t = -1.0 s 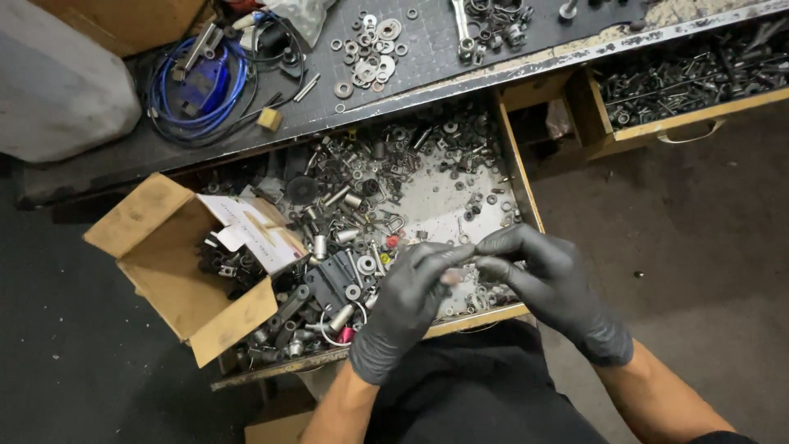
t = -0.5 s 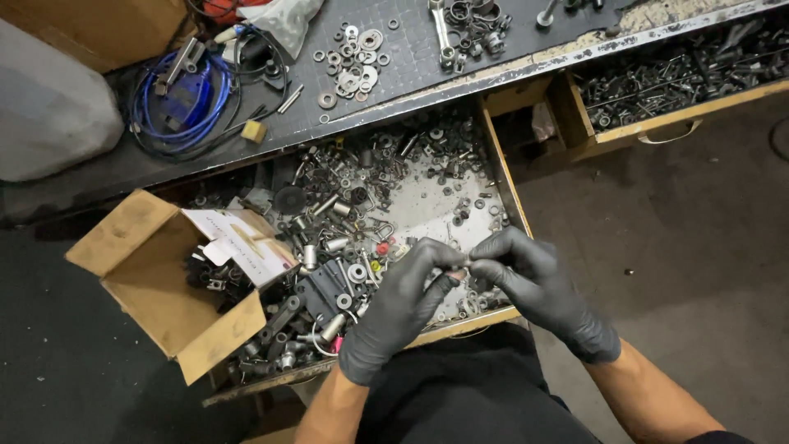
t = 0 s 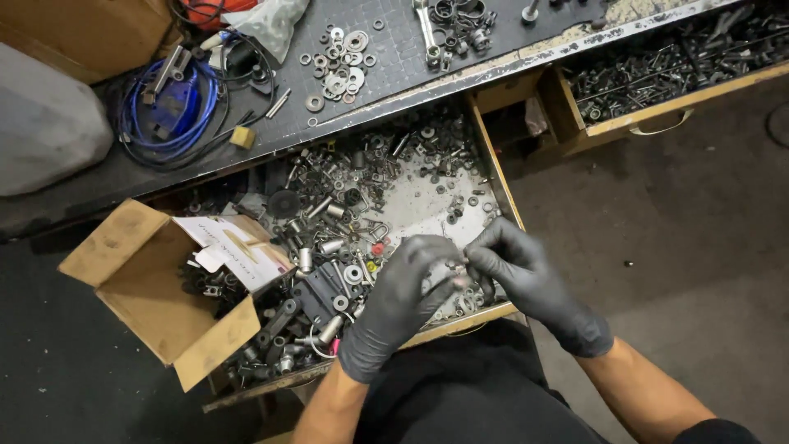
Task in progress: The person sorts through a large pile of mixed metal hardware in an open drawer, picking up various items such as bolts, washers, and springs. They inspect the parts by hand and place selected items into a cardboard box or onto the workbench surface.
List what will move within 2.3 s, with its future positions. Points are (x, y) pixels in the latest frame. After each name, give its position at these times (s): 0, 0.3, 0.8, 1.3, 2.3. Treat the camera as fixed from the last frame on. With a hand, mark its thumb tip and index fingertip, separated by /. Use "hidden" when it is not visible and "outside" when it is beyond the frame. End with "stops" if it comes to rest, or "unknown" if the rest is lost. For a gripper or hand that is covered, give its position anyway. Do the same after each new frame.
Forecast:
small metal bolt: (464, 261) (465, 264) (469, 260) (456, 264) (542, 233)
left hand: (455, 270)/(458, 258) (461, 276)/(462, 277) (461, 271)/(469, 268) (443, 234)/(460, 230) (594, 105)/(593, 101)
right hand: (467, 251)/(468, 258) (471, 248)/(471, 264) (475, 245)/(476, 260) (460, 271)/(464, 271) (542, 247)/(550, 242)

